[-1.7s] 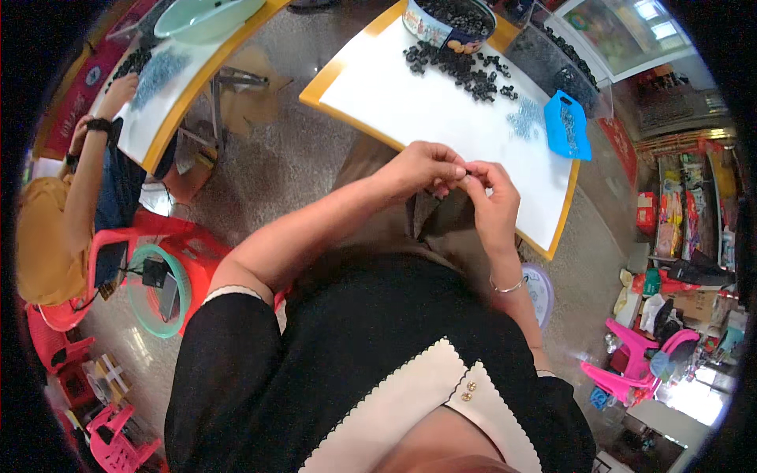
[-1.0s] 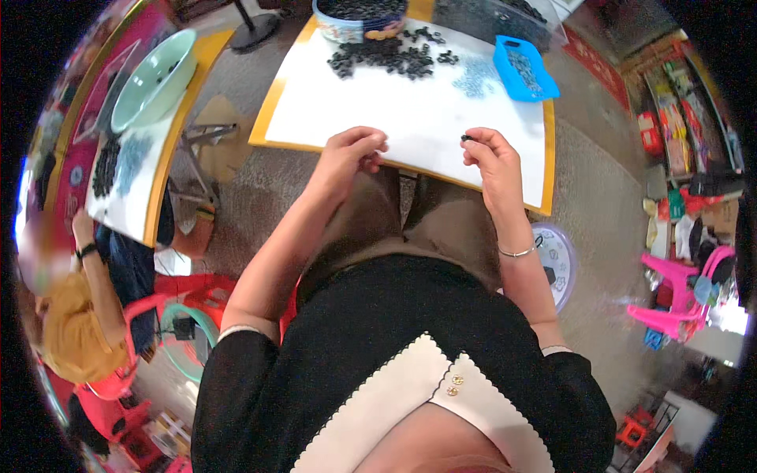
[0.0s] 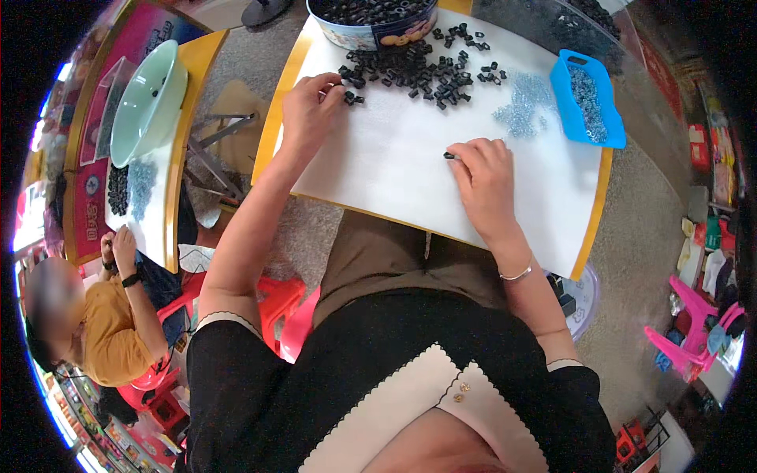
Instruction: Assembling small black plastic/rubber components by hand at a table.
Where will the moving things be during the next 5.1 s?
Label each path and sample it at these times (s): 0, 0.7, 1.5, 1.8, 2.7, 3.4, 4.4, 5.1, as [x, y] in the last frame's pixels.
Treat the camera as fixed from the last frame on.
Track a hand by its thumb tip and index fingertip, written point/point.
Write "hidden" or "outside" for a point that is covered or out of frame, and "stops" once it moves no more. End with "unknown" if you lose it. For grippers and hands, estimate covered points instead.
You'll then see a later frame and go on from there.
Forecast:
small black plastic insert: [448, 155] [455, 148] [455, 148] [455, 148] [455, 148] [425, 158] [437, 176] hidden
black plastic housing: [324, 93] [336, 98] [397, 137] [406, 150] [427, 189] [415, 159] [434, 174] [449, 193]
tiny metal spring: hidden hidden [455, 112] [414, 154] [429, 189] hidden hidden hidden
left hand: [341, 88]/[336, 79] [323, 95]/[339, 90] [386, 140]/[405, 130] [393, 149]/[411, 138] [417, 188]/[435, 183] [405, 159]/[418, 150] [429, 175]/[441, 169] [444, 186]/[459, 201]
right hand: [453, 166]/[453, 154] [523, 182]/[524, 176] [457, 132]/[456, 124] [430, 161]/[423, 151] [445, 194]/[447, 192] [434, 161]/[432, 155] [441, 187]/[448, 179] [434, 212]/[446, 188]

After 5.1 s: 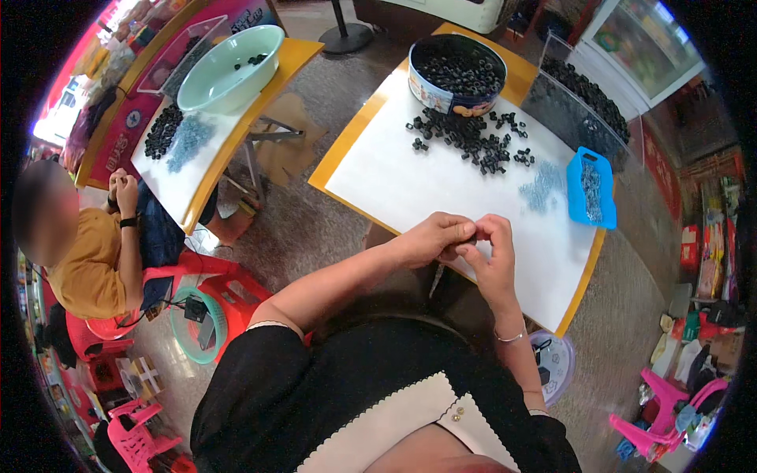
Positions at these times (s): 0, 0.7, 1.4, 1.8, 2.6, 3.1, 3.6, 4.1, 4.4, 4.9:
black plastic housing: [475, 234] [472, 209] hidden hidden hidden hidden hidden hidden hidden hidden
black plastic housing: hidden hidden hidden hidden [435, 136] [467, 188] [464, 196] [468, 200] [475, 204] [477, 213]
left hand: [473, 228]/[480, 245] [466, 201]/[481, 208] [452, 192]/[465, 197] [451, 189]/[467, 195] [447, 191]/[463, 193] [461, 185]/[471, 178] [457, 194]/[469, 186] [461, 197]/[473, 189] [468, 201]/[477, 196] [471, 209]/[479, 203]
right hand: [462, 246]/[475, 229] [485, 220]/[488, 207] [590, 110]/[596, 100] [494, 154]/[496, 145] [442, 140]/[438, 135] [489, 205]/[490, 197] [523, 214]/[526, 209] [523, 209]/[526, 207] [498, 215]/[493, 210] [489, 215]/[489, 213]

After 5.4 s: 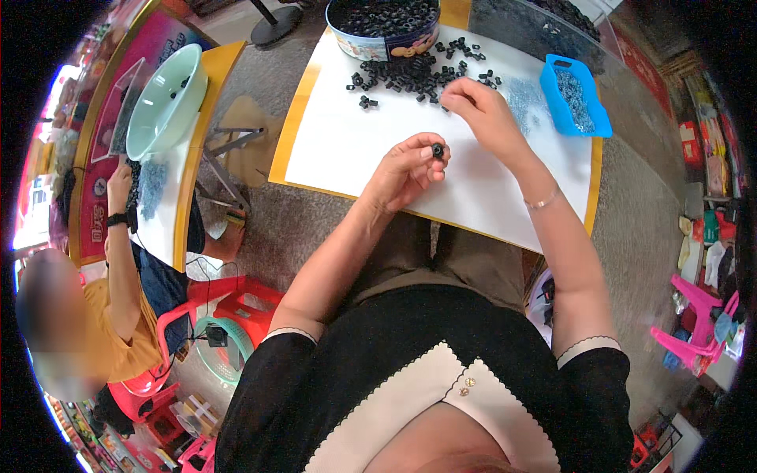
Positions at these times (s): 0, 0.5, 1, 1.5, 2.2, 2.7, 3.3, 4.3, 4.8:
black plastic housing: [438, 150] [438, 165] [445, 164] [445, 152] [468, 149] [477, 152] hidden hidden hidden
small black plastic insert: hidden hidden [365, 103] [408, 89] [474, 140] hidden hidden hidden hidden
left hand: [430, 149]/[441, 142] [427, 164]/[439, 156] [432, 161]/[445, 154] [434, 153]/[445, 145] [461, 148]/[468, 141] [469, 149]/[475, 145] [476, 160]/[482, 157] [482, 153]/[489, 167] [476, 146]/[486, 159]
right hand: [447, 99]/[446, 100] [361, 85]/[361, 82] [376, 101]/[368, 97] [420, 95]/[412, 87] [473, 148]/[475, 145] [482, 153]/[480, 146] [484, 164]/[487, 160] [485, 161]/[486, 157] [477, 166]/[479, 149]

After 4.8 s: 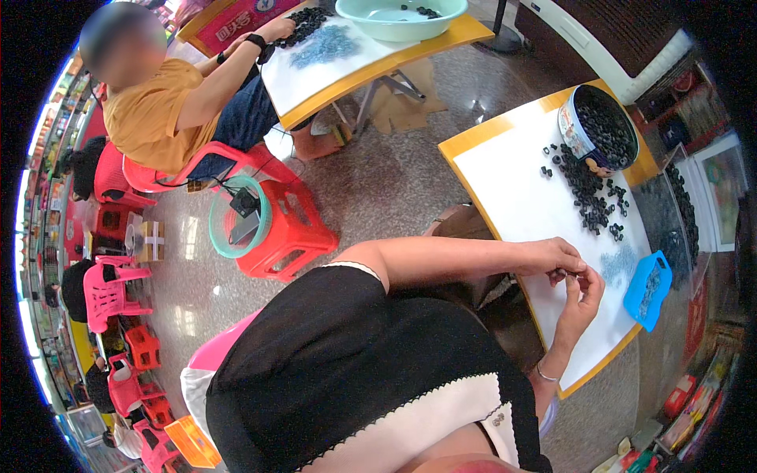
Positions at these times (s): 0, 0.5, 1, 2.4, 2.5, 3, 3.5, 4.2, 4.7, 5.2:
black plastic housing: hidden [584, 274] [577, 248] hidden hidden hidden hidden hidden hidden hidden
small black plastic insert: hidden hidden hidden hidden hidden [591, 224] [596, 225] [579, 234] stops
left hand: [583, 265]/[578, 277] [583, 266]/[582, 276] [575, 239]/[577, 249] [566, 223]/[570, 233] [566, 224]/[570, 234] [565, 228]/[571, 237] [557, 179]/[558, 178] [572, 166]/[576, 162] [568, 245]/[570, 243] [568, 246]/[570, 245]
right hand: [572, 276]/[582, 268] [581, 277]/[587, 269] [577, 266]/[587, 256] [686, 212]/[693, 209] [639, 213]/[641, 206] [590, 229]/[591, 223] [594, 232]/[597, 222] [608, 291]/[615, 286] [611, 284]/[614, 279] [609, 287]/[613, 286]

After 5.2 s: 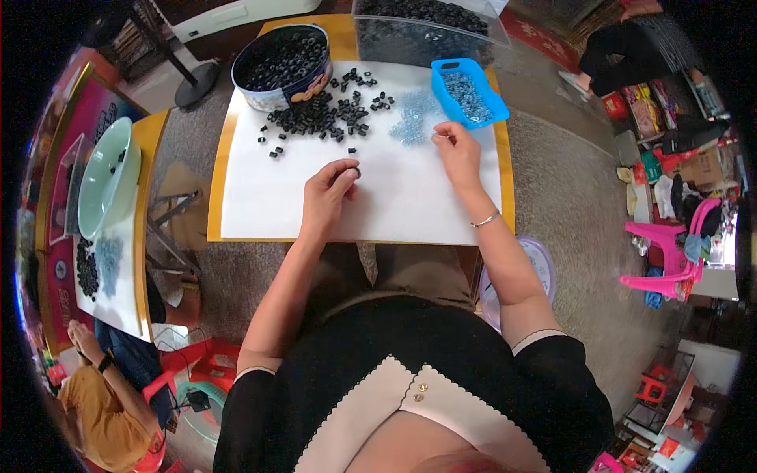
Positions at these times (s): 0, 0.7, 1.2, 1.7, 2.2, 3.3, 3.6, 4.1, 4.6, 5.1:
black plastic housing: [356, 173] [355, 168] [360, 157] hidden hidden hidden hidden hidden hidden hidden
left hand: [353, 171]/[357, 165] [348, 166]/[354, 160] [353, 160]/[356, 150] [398, 147]/[397, 145] [398, 148]/[396, 146] [394, 146]/[391, 145] [388, 143]/[385, 148] [379, 144]/[374, 145] [387, 147]/[387, 149] [375, 145]/[382, 138]
right hand: [434, 138]/[437, 132] [435, 145]/[435, 138] [427, 143]/[426, 138] [405, 144]/[405, 141] [404, 147]/[402, 144] [402, 138]/[401, 150] [403, 142]/[401, 145] [402, 150]/[398, 139] [396, 146]/[391, 143] [402, 142]/[401, 146]

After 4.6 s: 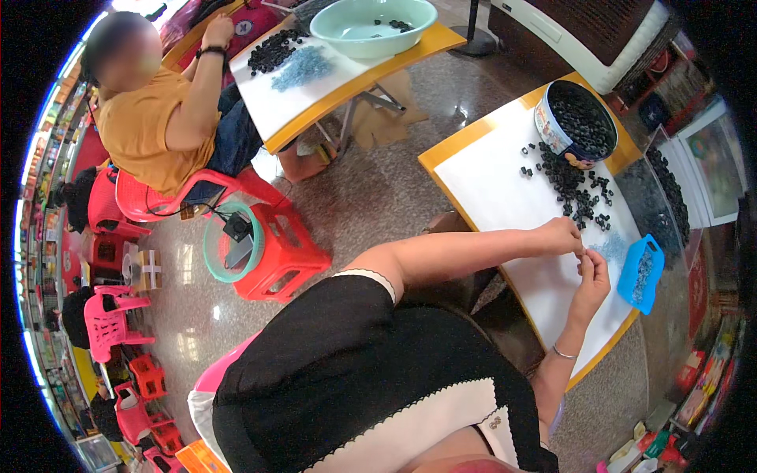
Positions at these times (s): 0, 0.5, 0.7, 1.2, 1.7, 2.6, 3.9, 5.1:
black plastic housing: hidden hidden hidden hidden hidden [574, 246] [560, 247] [558, 257]
tiny metal spring: hidden hidden hidden hidden hidden [581, 254] [569, 257] [563, 262]
left hand: [580, 251]/[575, 251] [579, 243]/[585, 244] [575, 242]/[580, 242] [580, 239]/[582, 240] [577, 231]/[583, 231] [571, 242]/[576, 240] [558, 238]/[563, 244] [553, 257]/[561, 249]
right hand: [586, 257]/[585, 252] [594, 261]/[590, 262] [588, 260]/[584, 261] [584, 266]/[582, 264] [588, 265]/[587, 262] [584, 260]/[585, 252] [572, 265]/[573, 259] [565, 268]/[568, 263]

